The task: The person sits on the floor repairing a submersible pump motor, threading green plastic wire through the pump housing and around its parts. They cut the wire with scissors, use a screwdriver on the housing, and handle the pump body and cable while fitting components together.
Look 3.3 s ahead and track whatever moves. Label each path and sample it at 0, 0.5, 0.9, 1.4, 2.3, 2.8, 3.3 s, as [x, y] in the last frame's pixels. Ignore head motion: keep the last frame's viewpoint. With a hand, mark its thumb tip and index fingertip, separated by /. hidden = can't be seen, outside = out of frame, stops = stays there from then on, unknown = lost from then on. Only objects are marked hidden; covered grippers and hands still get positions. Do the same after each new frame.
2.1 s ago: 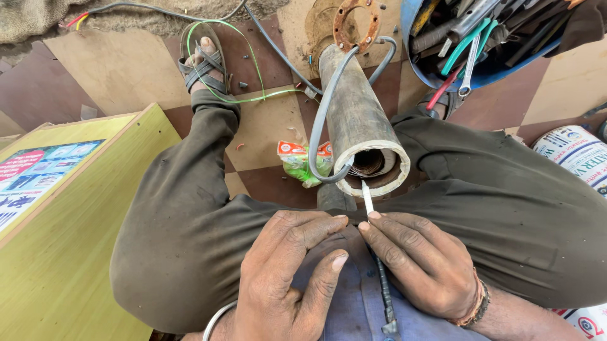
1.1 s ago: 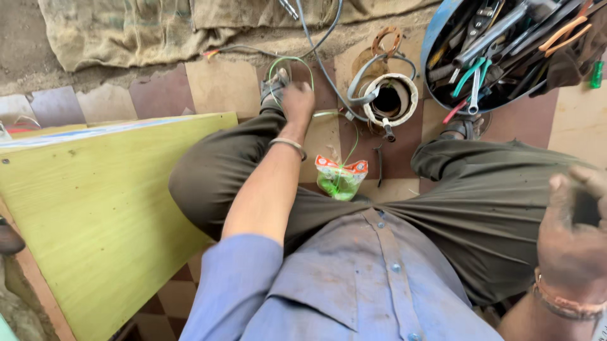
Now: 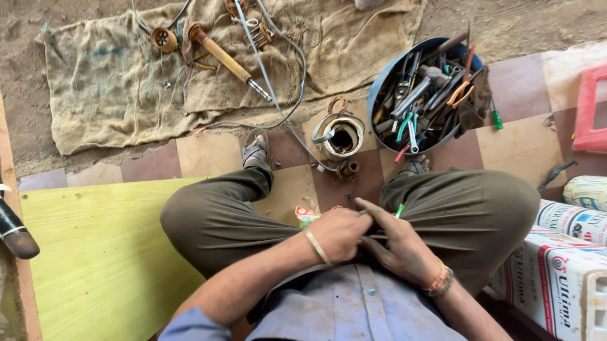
green plastic twine strand: [399, 211] [363, 205] [395, 219] [406, 201] [363, 225] [336, 187] [351, 206]
left hand: [360, 239]/[365, 227] [330, 248]/[343, 237] [375, 227]/[376, 221] [399, 222]/[400, 217] [342, 221]/[343, 236] [347, 203]/[349, 217] [342, 200]/[346, 211]
right hand: [362, 243]/[361, 201] [389, 225]/[382, 212] [430, 241]/[426, 229] [410, 224]/[414, 216] [374, 237]/[370, 219] [356, 222]/[348, 192] [358, 217]/[355, 204]

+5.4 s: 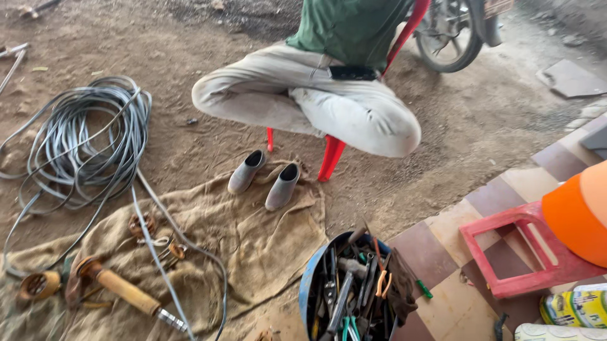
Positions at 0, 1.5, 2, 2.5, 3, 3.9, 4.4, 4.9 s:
left hand: [242, 324]/[247, 317] outside outside outside outside outside outside outside

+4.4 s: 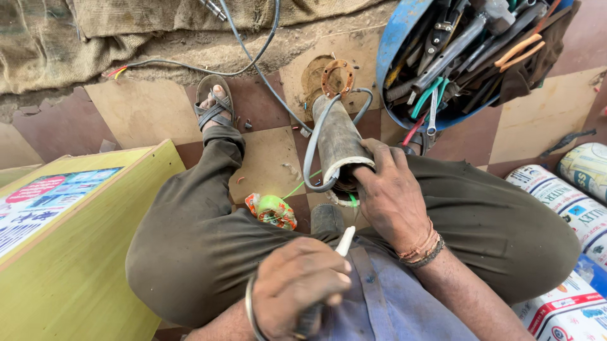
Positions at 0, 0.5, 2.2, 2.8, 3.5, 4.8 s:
green plastic twine strand: [308, 180] [319, 215] [374, 225] [384, 238] [380, 230] [377, 235]
cylindrical metal pump housing: [340, 147] [341, 148] [359, 139] [355, 134] stops
black-handled screwdriver with pale blade: [334, 260] [274, 280] hidden hidden hidden hidden
left hand: [339, 284]/[342, 271] [284, 283]/[286, 269] unknown
right hand: [365, 185]/[359, 174] [370, 192]/[367, 175] [415, 198]/[417, 179] [408, 230]/[411, 219] [389, 215]/[386, 206] [386, 221]/[382, 216]

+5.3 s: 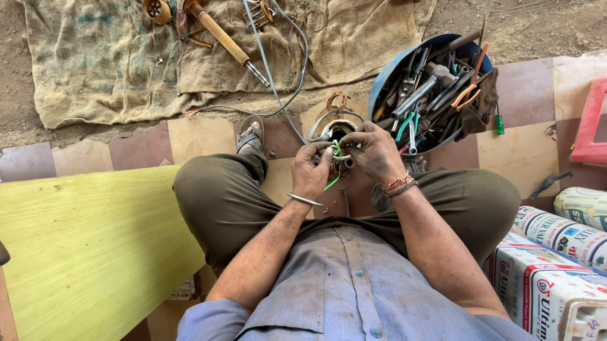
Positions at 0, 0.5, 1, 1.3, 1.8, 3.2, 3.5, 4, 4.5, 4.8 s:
green plastic twine strand: [338, 159] [339, 158] [335, 158] [336, 159] [337, 155] [332, 118] [336, 120] [336, 125] [332, 138] [331, 135]
left hand: [331, 150]/[331, 145] [332, 157]/[332, 151] [334, 150]/[332, 145] [333, 150]/[331, 144] [330, 154]/[328, 149] [334, 134]/[322, 144] [335, 138]/[323, 148] [317, 127]/[319, 137] [306, 128]/[312, 139] [307, 130]/[312, 141]
right hand: [346, 150]/[342, 142] [345, 146]/[343, 141] [340, 146]/[334, 129] [339, 145]/[338, 139] [346, 139]/[344, 136] [375, 108]/[372, 108] [370, 124]/[364, 125] [362, 121]/[361, 123] [344, 137]/[347, 151] [340, 137]/[341, 153]

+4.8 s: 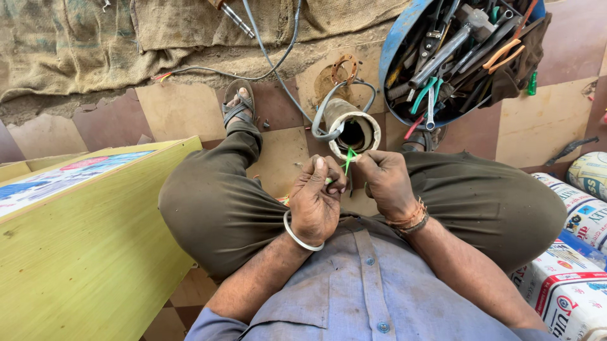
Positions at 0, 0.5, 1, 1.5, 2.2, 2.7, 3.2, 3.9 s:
green plastic twine strand: [349, 159] [339, 164] [362, 175] [362, 165] [371, 185] [390, 211] [376, 194] [360, 188]
green twine spool in printed wrapper: [293, 195] [293, 195] [293, 195] [293, 195] [293, 195] [337, 190] [329, 171] [328, 173]
left hand: [320, 161]/[327, 177] [323, 176]/[327, 181] [359, 179]/[370, 164] [372, 179]/[370, 181] [370, 149]/[363, 151] [375, 145]/[377, 151] [351, 160]/[347, 159] [348, 148]/[342, 151]
right hand: [359, 155]/[359, 176] [362, 165]/[365, 174] [377, 184]/[376, 175] [349, 184]/[349, 179] [375, 208]/[380, 212] [483, 269]/[466, 286] [378, 221]/[377, 216] [373, 219]/[371, 234]

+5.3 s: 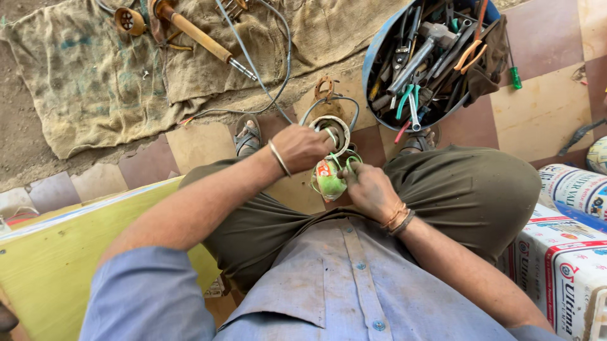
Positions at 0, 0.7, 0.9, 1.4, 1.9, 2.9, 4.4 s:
green plastic twine strand: [341, 161] [339, 161] [340, 161] [337, 162] [336, 166] [335, 174] [323, 153]
green twine spool in printed wrapper: [329, 179] [330, 179] [332, 179] [329, 179] [327, 181] [323, 199] [337, 192]
left hand: [331, 148]/[327, 148] [329, 144]/[323, 145] [330, 144]/[322, 144] [332, 142]/[325, 141] [330, 141]/[324, 140] [331, 182]/[332, 184] [305, 124]/[306, 133]
right hand: [345, 172]/[345, 174] [334, 165]/[332, 178] [333, 165]/[336, 176] [329, 185]/[337, 178] [330, 177]/[336, 183] [348, 174]/[345, 167] [351, 200]/[364, 211]

